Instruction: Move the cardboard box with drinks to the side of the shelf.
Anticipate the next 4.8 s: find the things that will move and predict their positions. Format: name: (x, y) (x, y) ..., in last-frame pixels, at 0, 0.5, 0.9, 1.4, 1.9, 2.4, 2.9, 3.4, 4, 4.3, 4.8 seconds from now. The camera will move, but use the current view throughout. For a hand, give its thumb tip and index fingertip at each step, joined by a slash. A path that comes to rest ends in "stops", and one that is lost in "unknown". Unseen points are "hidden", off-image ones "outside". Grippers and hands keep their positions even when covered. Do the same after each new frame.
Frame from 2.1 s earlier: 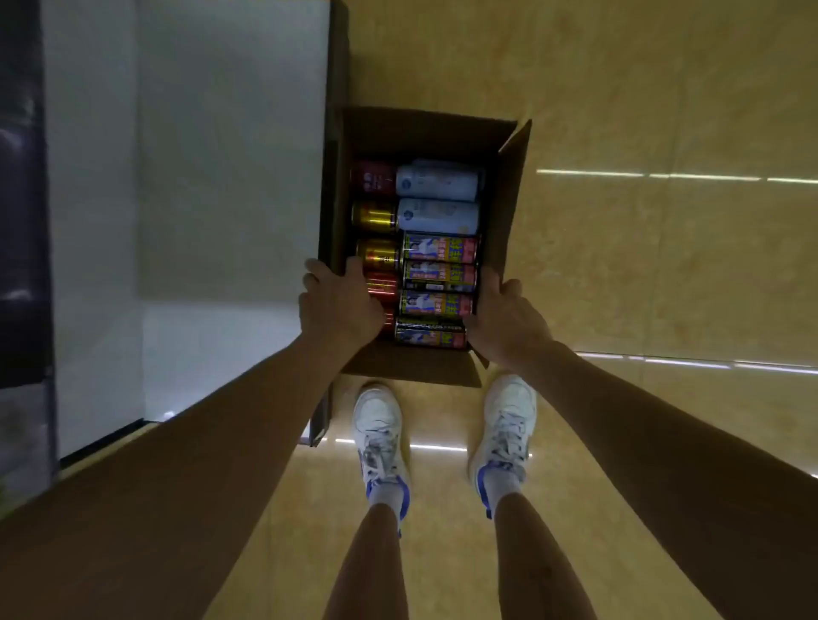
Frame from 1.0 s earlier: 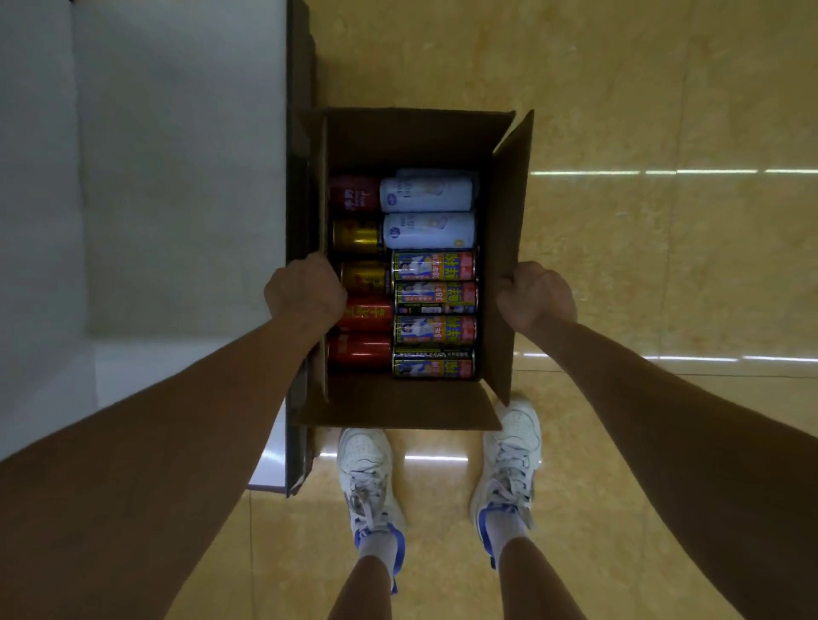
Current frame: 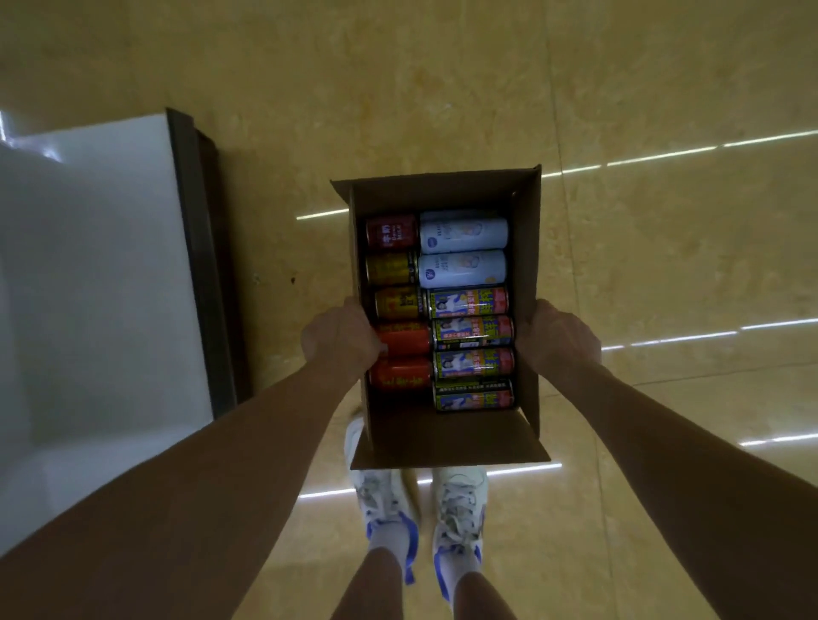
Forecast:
open cardboard box of drinks: (445, 317) (436, 314) (451, 314) (611, 280) outside outside outside hidden hidden hidden hidden
left hand: (377, 328)/(354, 315) (379, 313)/(356, 316) (373, 321)/(361, 315) (441, 265)/(425, 272) outside outside outside outside unknown
right hand: (526, 317)/(535, 320) (519, 308)/(533, 322) (531, 303)/(546, 303) (710, 262)/(710, 268) outside outside outside outside outside outside outside

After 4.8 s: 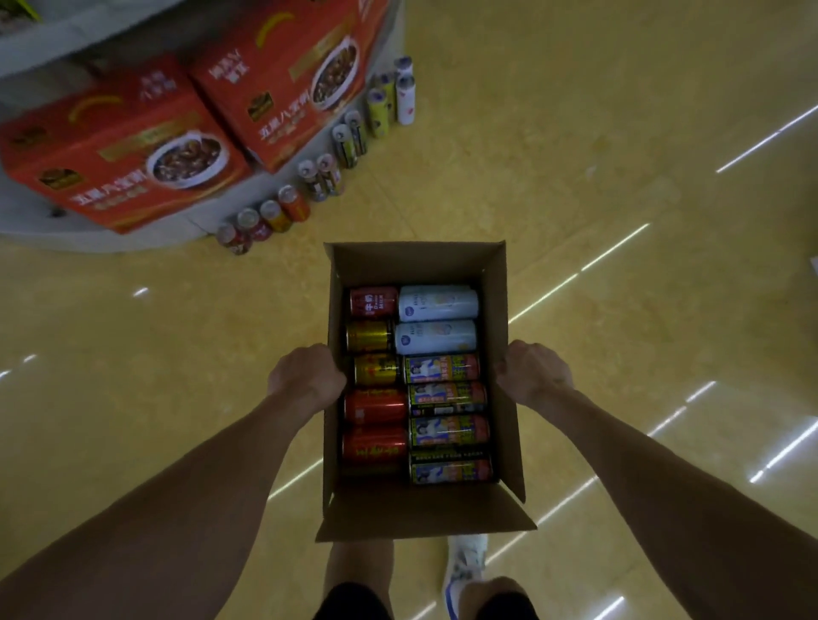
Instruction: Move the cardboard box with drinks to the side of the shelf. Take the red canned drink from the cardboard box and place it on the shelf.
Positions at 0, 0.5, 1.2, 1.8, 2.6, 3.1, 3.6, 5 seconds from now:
open cardboard box of drinks: (419, 387) (413, 254) (453, 135) (467, 131) (494, 136) (499, 117) (496, 126) (496, 126)
red milk drink can: (373, 302) (373, 302) (373, 302) (373, 302) (373, 302) (373, 302) (373, 302) (480, 92)
left hand: (331, 371)/(326, 369) (334, 213)/(329, 218) (396, 91)/(391, 92) (431, 87)/(426, 91) (462, 100)/(459, 108) (461, 102)/(456, 89) (462, 110)/(460, 112) (484, 104)/(471, 94)
right hand: (501, 356)/(512, 355) (489, 233)/(497, 240) (518, 130)/(520, 143) (518, 136)/(519, 145) (541, 140)/(541, 152) (530, 128)/(536, 130) (479, 128)/(474, 131) (484, 114)/(489, 106)

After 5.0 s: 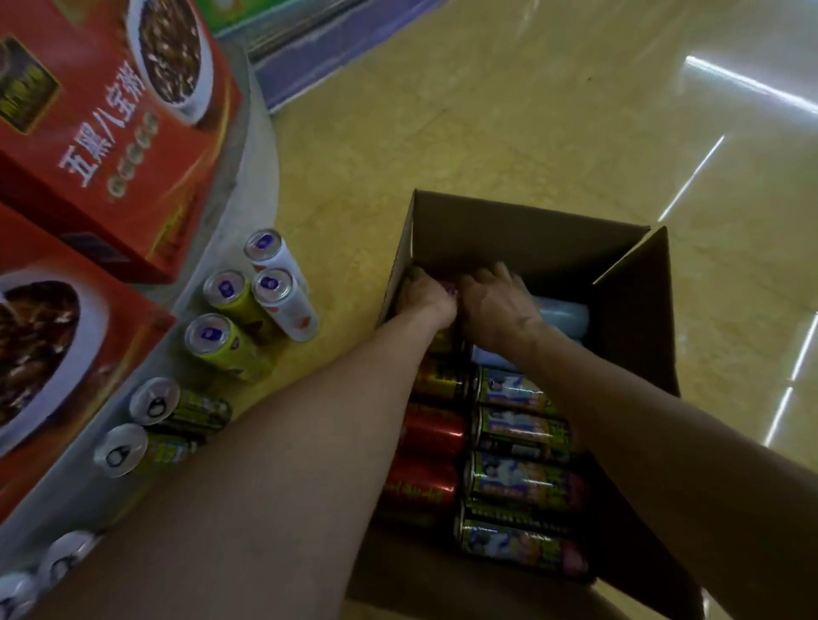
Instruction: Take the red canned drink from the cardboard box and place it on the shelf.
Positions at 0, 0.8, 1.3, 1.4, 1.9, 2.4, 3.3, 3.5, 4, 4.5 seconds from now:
red milk drink can: (446, 291) (445, 284) (452, 276) (460, 267) (506, 231) (498, 226) hidden hidden hidden hidden
left hand: (451, 287)/(418, 268) (448, 294)/(430, 279) (475, 291)/(432, 267) (483, 285)/(443, 257) (493, 212)/(497, 222) (523, 281)/(495, 235) unknown
right hand: (458, 310)/(461, 287) (457, 305)/(468, 285) (473, 309)/(472, 285) (470, 306)/(475, 277) (466, 273)/(477, 268) (470, 313)/(493, 245) unknown

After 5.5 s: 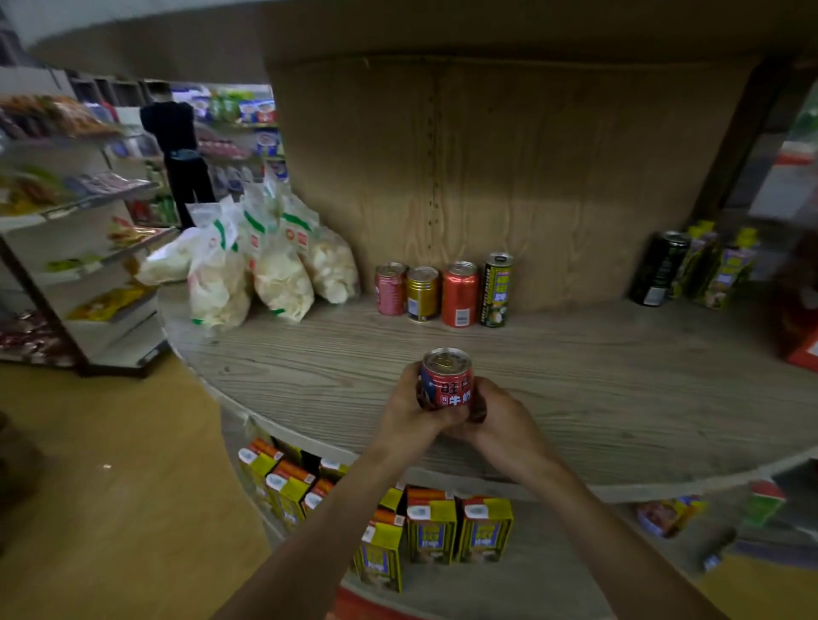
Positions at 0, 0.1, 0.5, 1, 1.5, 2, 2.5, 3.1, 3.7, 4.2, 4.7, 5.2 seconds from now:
red milk drink can: (446, 382) (432, 376) (384, 338) (371, 311) (374, 308) stops
left hand: (464, 414)/(440, 369) (449, 404)/(427, 360) (397, 360)/(381, 328) (372, 332)/(369, 292) (379, 329)/(376, 292) (378, 328)/(376, 293) (377, 327)/(377, 292) (374, 329)/(370, 287) (375, 329)/(377, 296) (376, 324)/(375, 292) stops
right hand: (436, 427)/(446, 388) (422, 416)/(433, 381) (366, 370)/(382, 344) (354, 343)/(372, 315) (383, 271)/(386, 269) (378, 266)/(378, 270) (386, 274)/(382, 276) (387, 276)/(380, 276) (384, 276)/(376, 275) (385, 272)/(379, 275) (387, 313)/(395, 280) (376, 321)/(388, 302)

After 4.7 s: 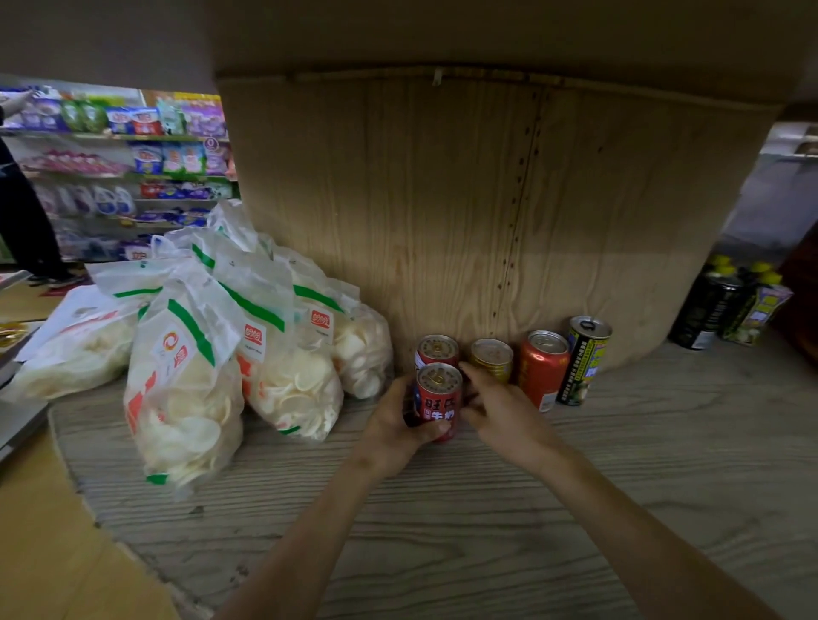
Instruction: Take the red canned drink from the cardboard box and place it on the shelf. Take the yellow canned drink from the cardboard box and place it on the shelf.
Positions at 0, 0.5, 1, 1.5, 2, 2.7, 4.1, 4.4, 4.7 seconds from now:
left hand: (441, 431)/(425, 386) (441, 426)/(426, 379) (451, 432)/(401, 364) (530, 502)/(513, 474) outside outside outside outside outside
right hand: (459, 411)/(455, 361) (444, 425)/(449, 392) (447, 428)/(451, 396) (541, 498)/(532, 484) outside outside outside outside outside

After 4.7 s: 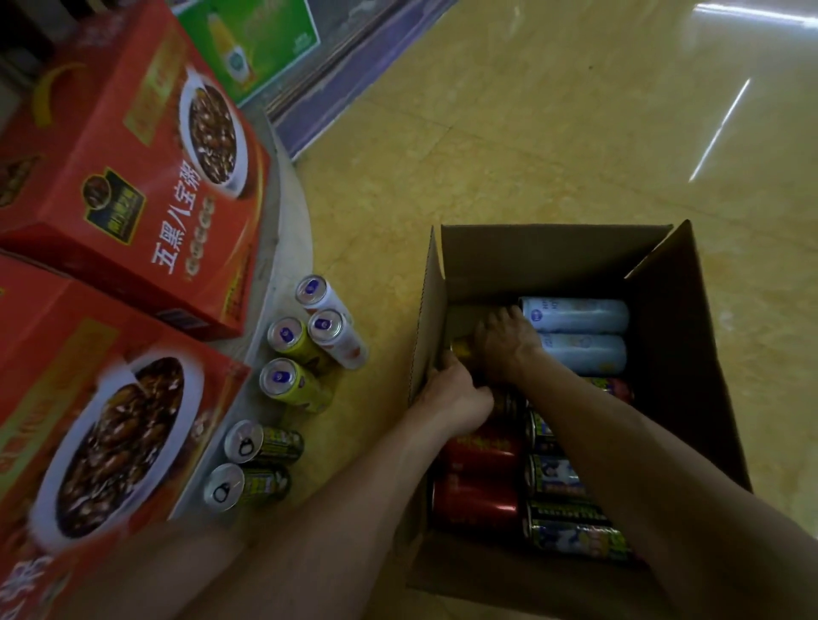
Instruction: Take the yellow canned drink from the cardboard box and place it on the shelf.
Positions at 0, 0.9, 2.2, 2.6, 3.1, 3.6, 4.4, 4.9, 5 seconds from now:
gold-yellow drink can: (465, 350) (444, 267) hidden hidden hidden hidden hidden hidden hidden
left hand: (493, 385)/(456, 348) (514, 289)/(496, 289) unknown
right hand: (481, 367)/(483, 329) (503, 331)/(529, 284) unknown

